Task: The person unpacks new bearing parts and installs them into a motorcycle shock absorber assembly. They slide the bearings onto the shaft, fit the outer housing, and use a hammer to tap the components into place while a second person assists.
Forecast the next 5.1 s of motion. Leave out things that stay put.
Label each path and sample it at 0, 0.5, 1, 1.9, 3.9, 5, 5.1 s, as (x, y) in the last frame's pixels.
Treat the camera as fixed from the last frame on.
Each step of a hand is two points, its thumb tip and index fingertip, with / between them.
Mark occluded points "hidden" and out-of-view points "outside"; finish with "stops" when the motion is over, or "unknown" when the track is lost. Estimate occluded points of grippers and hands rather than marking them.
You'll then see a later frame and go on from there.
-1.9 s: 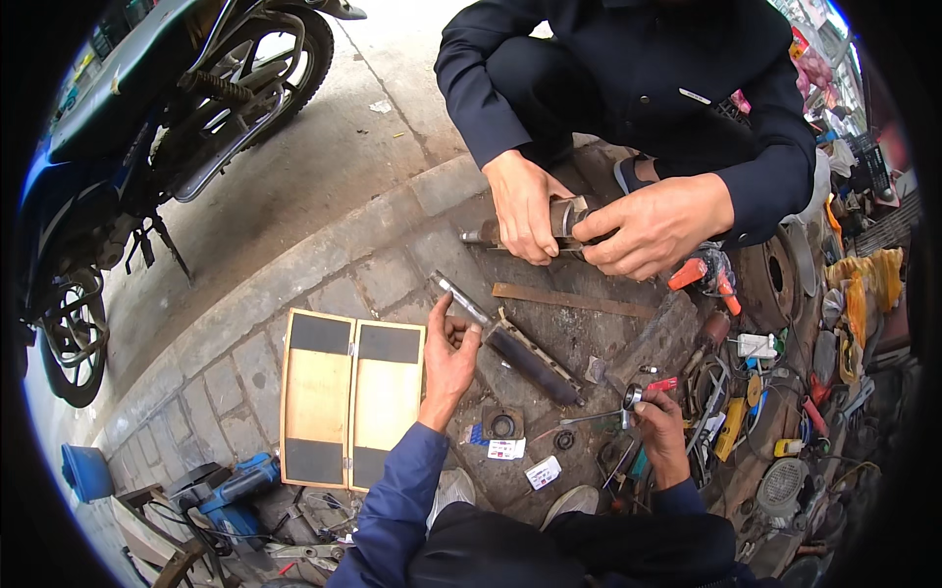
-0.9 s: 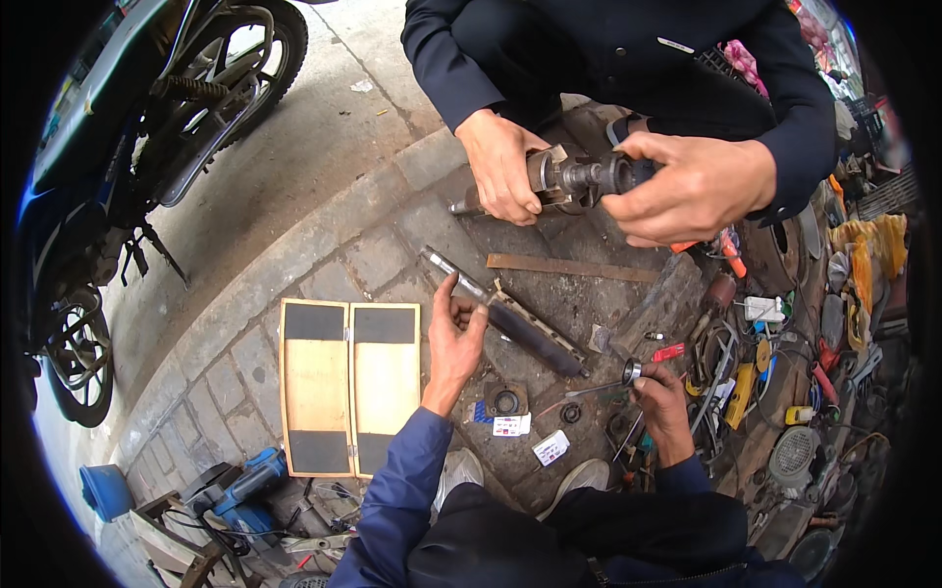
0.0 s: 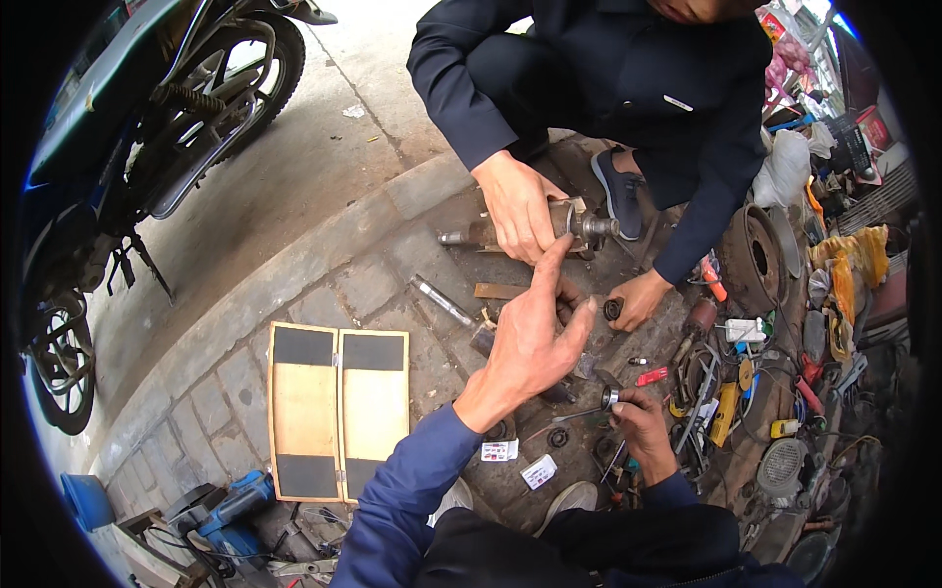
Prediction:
silver ball bearing: (611, 398) (612, 403) (615, 405) (628, 393) (592, 407) stops
left hand: (585, 308)/(560, 238) (594, 350)/(585, 296) (564, 367)/(568, 324) (602, 268)/(605, 272) (548, 426)/(543, 413) (543, 430)/(538, 417) (542, 430)/(538, 417)
right hand: (616, 407)/(616, 398) (615, 411)/(615, 403) (617, 414)/(614, 407) (630, 403)/(626, 396) (602, 414)/(593, 406) stops

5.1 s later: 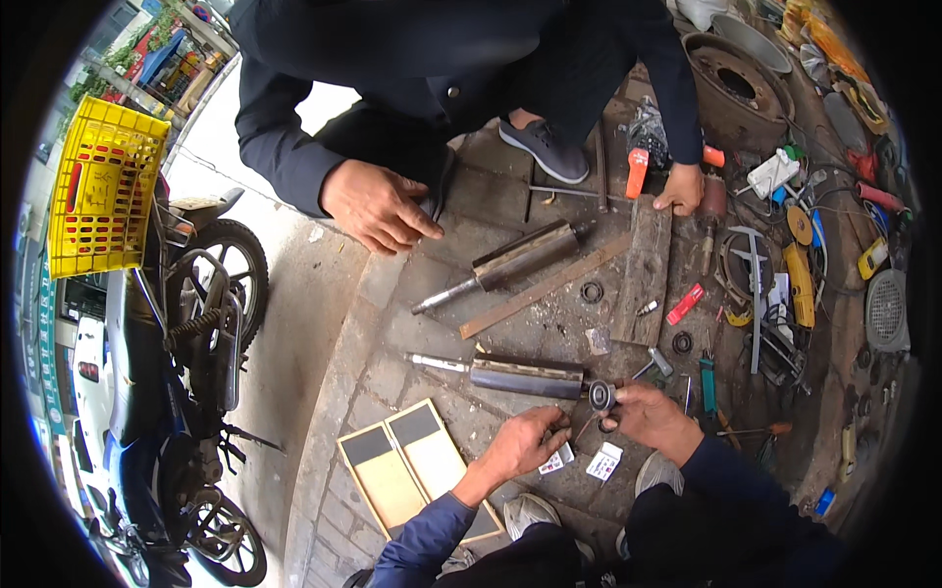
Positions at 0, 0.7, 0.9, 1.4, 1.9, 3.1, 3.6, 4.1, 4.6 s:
silver ball bearing: (601, 395) (623, 381) (632, 373) (620, 399) (605, 429) (606, 439) (604, 436) (606, 441) hidden
small white printed bearing box: (603, 462) (603, 462) (603, 462) (613, 458) (600, 461) (598, 442) (597, 446) stops
left hand: (567, 434)/(561, 422) (519, 446)/(513, 436) (543, 485)/(539, 473) (615, 479)/(601, 443) (598, 480)/(586, 446) (596, 464)/(586, 429) (596, 460)/(586, 427) (597, 462)/(587, 429) (609, 467)/(593, 435)
right hand: (620, 394)/(605, 395) (642, 379)/(627, 380) (650, 373)/(635, 367) (635, 399)/(624, 395) (619, 443)/(614, 435) (604, 456)/(614, 435) (615, 445)/(617, 433) (616, 443)/(615, 433) (615, 442)/(612, 424)

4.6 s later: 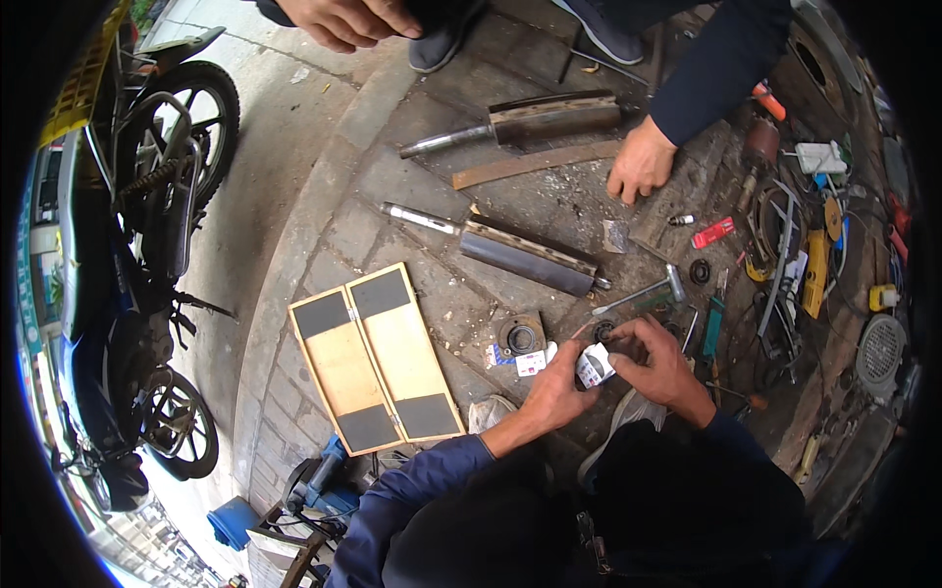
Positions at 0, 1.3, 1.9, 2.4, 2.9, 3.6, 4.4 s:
small white printed bearing box: (593, 366) (584, 349) (592, 371) (596, 373) (593, 373) (593, 374) (586, 366)
right hand: (616, 362)/(615, 338) (600, 348)/(595, 326) (613, 357)/(612, 348) (615, 362)/(608, 357) (604, 364)/(605, 352) stops

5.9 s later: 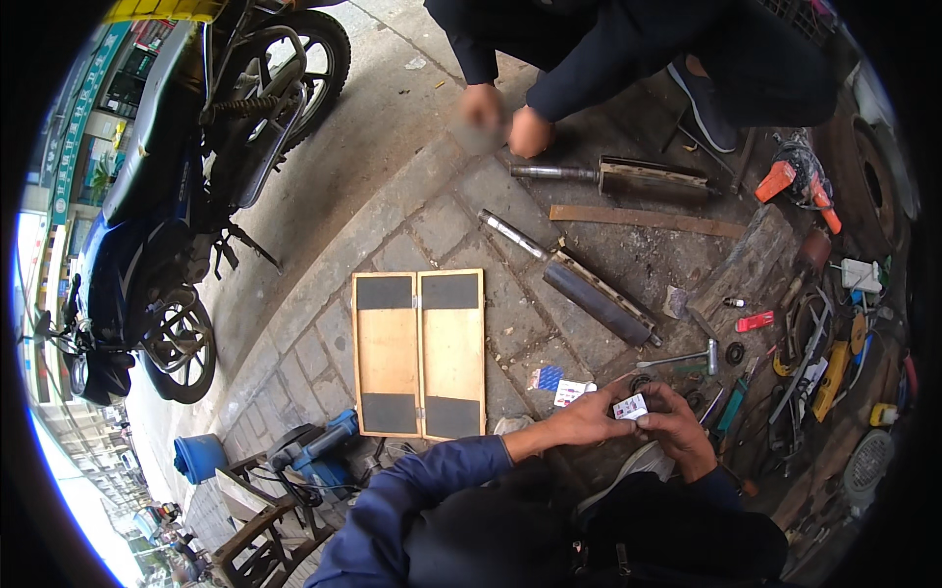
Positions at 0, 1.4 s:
left hand: (633, 428)/(631, 393) (613, 436)/(630, 379)

